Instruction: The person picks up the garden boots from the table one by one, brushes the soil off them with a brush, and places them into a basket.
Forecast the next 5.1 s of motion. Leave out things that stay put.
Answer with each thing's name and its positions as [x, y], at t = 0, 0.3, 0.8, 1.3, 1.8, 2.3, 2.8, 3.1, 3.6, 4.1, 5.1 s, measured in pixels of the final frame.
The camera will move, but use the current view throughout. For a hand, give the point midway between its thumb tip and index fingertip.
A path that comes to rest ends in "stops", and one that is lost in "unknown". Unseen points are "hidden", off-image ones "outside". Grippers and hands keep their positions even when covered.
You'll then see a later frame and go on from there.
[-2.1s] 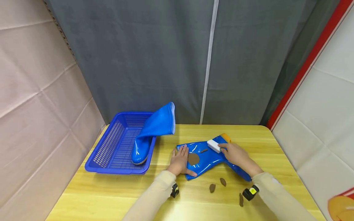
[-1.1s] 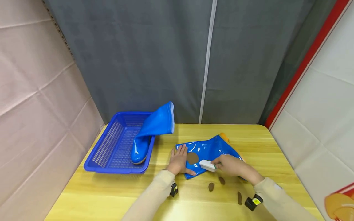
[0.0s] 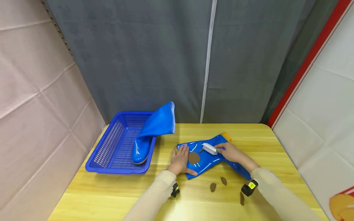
white scrubbing brush: [211, 149] [206, 147] [207, 157] [210, 160] [207, 150] [210, 161] [210, 160] [211, 156] [215, 155] stops
right hand: [216, 150] [211, 148] [212, 158] [217, 161] [213, 150] [215, 160] [216, 160] [218, 155] [223, 153] unknown

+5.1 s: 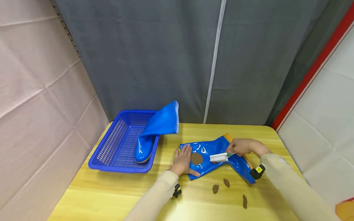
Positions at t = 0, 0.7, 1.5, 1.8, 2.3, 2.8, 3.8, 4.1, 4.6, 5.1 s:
white scrubbing brush: [220, 158] [221, 158] [217, 153] [209, 151] [203, 158] [209, 164] [201, 151] [200, 156] [210, 166] [211, 162]
right hand: [229, 154] [229, 154] [225, 151] [216, 151] [209, 161] [216, 167] [206, 155] [205, 161] [215, 170] [217, 166]

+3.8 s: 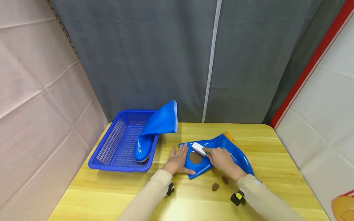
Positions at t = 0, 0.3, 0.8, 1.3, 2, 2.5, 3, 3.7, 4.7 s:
white scrubbing brush: [200, 149] [199, 155] [209, 164] [209, 160] [196, 156] [203, 159] [209, 159] [216, 157] [207, 152]
round brown soil patch: [196, 158] [194, 159] [195, 159] [195, 159] [193, 160] [194, 160] [199, 158] [204, 148] [202, 151]
right hand: [205, 154] [204, 159] [213, 169] [215, 164] [201, 159] [207, 164] [215, 164] [221, 160] [211, 156]

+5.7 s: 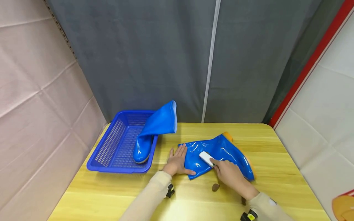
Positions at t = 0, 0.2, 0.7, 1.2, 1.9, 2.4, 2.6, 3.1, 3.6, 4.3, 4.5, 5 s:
white scrubbing brush: [207, 159] [207, 155] [204, 154] [208, 160] [211, 155] [212, 160] [207, 160] [207, 161] [208, 157] [211, 163] [215, 157] [215, 161]
round brown soil patch: [201, 154] [201, 154] [199, 154] [202, 160] [204, 157] [207, 163] [206, 163] [205, 163] [204, 163] [206, 166] [206, 158] [206, 163]
right hand: [212, 164] [211, 159] [208, 158] [213, 166] [216, 159] [216, 165] [210, 166] [209, 167] [212, 161] [217, 167] [219, 162] [220, 162]

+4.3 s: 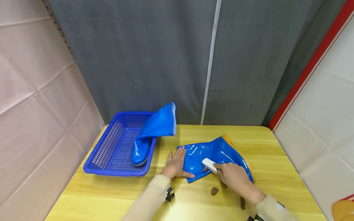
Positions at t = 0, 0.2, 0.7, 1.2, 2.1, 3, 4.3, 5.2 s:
white scrubbing brush: [210, 166] [214, 160] [214, 163] [207, 167] [212, 157] [207, 169] [210, 166] [201, 162]
round brown soil patch: [205, 169] [205, 160] [205, 166] [204, 170] [208, 160] hidden hidden hidden
right hand: [216, 170] [219, 164] [219, 165] [212, 171] [216, 162] [212, 174] [215, 172] [205, 169]

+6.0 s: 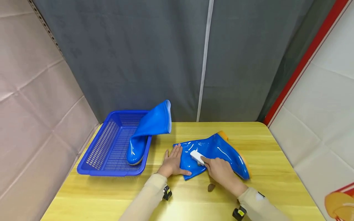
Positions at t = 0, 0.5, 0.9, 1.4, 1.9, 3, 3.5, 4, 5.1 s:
white scrubbing brush: [199, 158] [209, 164] [208, 166] [211, 168] [207, 164] [218, 174] [208, 158] [203, 155] [204, 154]
round brown soil patch: [200, 164] [204, 167] [204, 168] [206, 171] [207, 172] [209, 175] stops
right hand: [203, 163] [214, 167] [212, 170] [218, 172] [212, 169] [224, 176] [214, 162] [207, 159] [208, 158]

